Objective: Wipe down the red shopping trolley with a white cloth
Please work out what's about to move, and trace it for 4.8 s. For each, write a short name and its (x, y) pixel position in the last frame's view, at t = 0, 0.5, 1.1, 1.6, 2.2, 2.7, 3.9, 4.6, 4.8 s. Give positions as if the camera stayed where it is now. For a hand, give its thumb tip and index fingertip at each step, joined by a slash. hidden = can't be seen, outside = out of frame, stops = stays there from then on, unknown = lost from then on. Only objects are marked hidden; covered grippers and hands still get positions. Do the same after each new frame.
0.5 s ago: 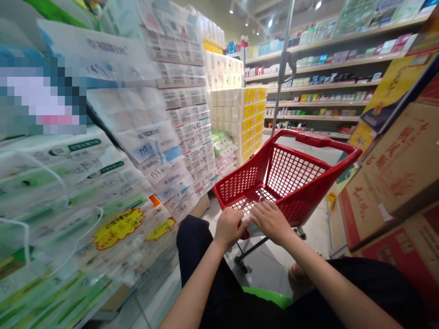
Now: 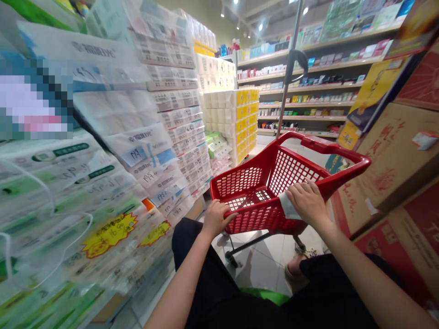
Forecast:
red shopping trolley: (278, 187) (273, 186) (276, 186) (279, 188) (276, 189) (270, 185) (254, 185) stops
white cloth: (291, 205) (278, 210) (277, 211) (244, 225) (264, 236) (262, 223) (283, 229) (275, 234) (274, 230)
left hand: (237, 213)/(230, 216) (236, 215)/(228, 219) (243, 217)/(235, 221) (255, 235)/(244, 216) (235, 220)/(229, 210) (253, 220)/(244, 212) (260, 232)/(260, 217) (265, 234)/(260, 225) (265, 234)/(262, 221)
right hand: (289, 194)/(288, 194) (274, 201)/(274, 199) (270, 204)/(271, 203) (241, 225)/(243, 221) (259, 237)/(264, 230) (260, 222)/(264, 224) (254, 226)/(258, 226) (270, 223)/(271, 227) (260, 229)/(263, 231)

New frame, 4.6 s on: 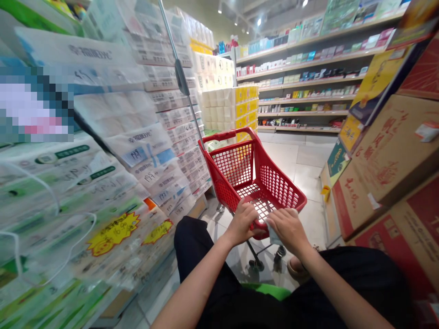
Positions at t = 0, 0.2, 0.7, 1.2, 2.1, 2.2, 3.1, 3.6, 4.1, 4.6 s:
white cloth: (274, 230) (274, 226) (285, 218) (282, 235) (272, 237) (270, 237) (279, 232) (288, 229) (288, 217) (304, 215)
left hand: (265, 230)/(259, 222) (264, 231)/(262, 218) (263, 234)/(256, 223) (259, 235)/(255, 224) (260, 235)/(256, 225) (261, 235)/(257, 225) (279, 232)/(277, 213) (250, 202)/(248, 192) (258, 203)/(253, 194) (254, 198)/(256, 190)
right hand: (269, 219)/(271, 223) (260, 226)/(263, 227) (290, 219)/(285, 213) (276, 228)/(270, 222) (262, 232)/(259, 229) (262, 232)/(260, 229) (273, 228)/(275, 228) (283, 219)/(285, 219) (266, 203)/(269, 205) (303, 211)/(299, 204)

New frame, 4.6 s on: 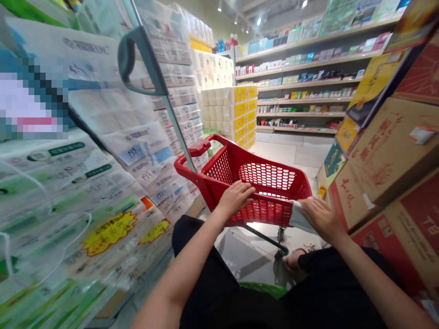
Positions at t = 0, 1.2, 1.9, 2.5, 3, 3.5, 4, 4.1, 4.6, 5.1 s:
white cloth: (302, 216) (300, 218) (275, 210) (282, 212) (268, 209) (265, 205) (246, 201) (263, 205) (250, 200) (263, 203)
left hand: (253, 199)/(255, 191) (248, 198)/(239, 194) (250, 199)/(241, 195) (250, 199)/(241, 195) (253, 197)/(254, 188) (264, 201)/(268, 198) (244, 196)/(244, 189) (261, 202)/(261, 194) (239, 199)/(249, 189) (256, 202)/(261, 193)
right hand: (301, 211)/(297, 205) (299, 208)/(302, 207) (271, 202)/(276, 203) (276, 203)/(280, 205) (285, 192)/(280, 192) (293, 195)/(293, 201) (288, 196)/(290, 202) stops

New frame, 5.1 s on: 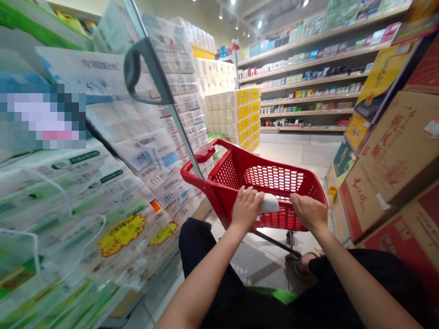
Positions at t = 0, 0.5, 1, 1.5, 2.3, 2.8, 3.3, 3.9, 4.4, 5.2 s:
white cloth: (266, 204) (240, 197) (263, 205) (240, 194) (262, 198) (258, 203) (260, 202) (260, 190) (253, 204) (246, 201)
left hand: (260, 203)/(264, 194) (231, 196)/(238, 185) (261, 200)/(265, 194) (228, 194)/(237, 182) (257, 202)/(255, 198) (259, 177)/(257, 181) (243, 191)/(242, 187) (244, 192)/(241, 191) (241, 231)/(243, 230) (247, 196)/(254, 191)
right hand: (292, 197)/(295, 203) (291, 198)/(295, 204) (268, 199)/(271, 202) (264, 199)/(267, 202) (266, 195)/(271, 196) (269, 194)/(272, 201) (268, 192)/(278, 199) (277, 180)/(275, 185) (267, 191)/(273, 195) (276, 195)/(279, 202)

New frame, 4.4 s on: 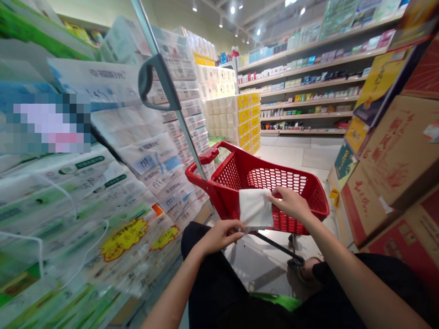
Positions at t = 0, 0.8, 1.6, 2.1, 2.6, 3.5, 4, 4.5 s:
white cloth: (256, 208) (249, 205) (270, 207) (241, 202) (249, 214) (287, 222) (269, 219) (294, 228)
left hand: (244, 235)/(246, 234) (249, 200)/(256, 195) (270, 206)/(275, 199) (240, 197)/(240, 189) (243, 197)/(244, 190) (244, 193)/(240, 193) (260, 206)/(262, 198) (258, 203)/(258, 198)
right hand: (269, 195)/(275, 199) (278, 198)/(281, 206) (277, 200)/(279, 205) (272, 202)/(275, 203) (247, 201)/(250, 197) (283, 210)/(291, 211) (265, 203)/(268, 205) (296, 218)/(300, 219)

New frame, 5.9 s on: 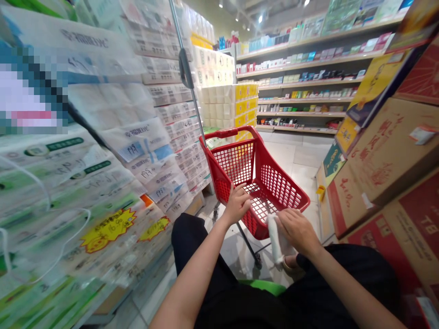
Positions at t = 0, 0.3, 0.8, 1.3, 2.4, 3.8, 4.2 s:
white cloth: (276, 236) (258, 235) (277, 225) (266, 231) (272, 199) (265, 195) (265, 223)
left hand: (249, 199)/(251, 204) (242, 197)/(240, 202) (248, 204)/(250, 206) (254, 232)/(254, 226) (253, 230)/(255, 224) (242, 232)/(243, 227) (246, 232)/(248, 227)
right hand: (277, 220)/(277, 222) (261, 224)/(263, 224) (279, 213)/(277, 210) (269, 224)/(263, 219) (279, 196)/(272, 192) (268, 188)/(265, 187) (269, 219)/(268, 217)

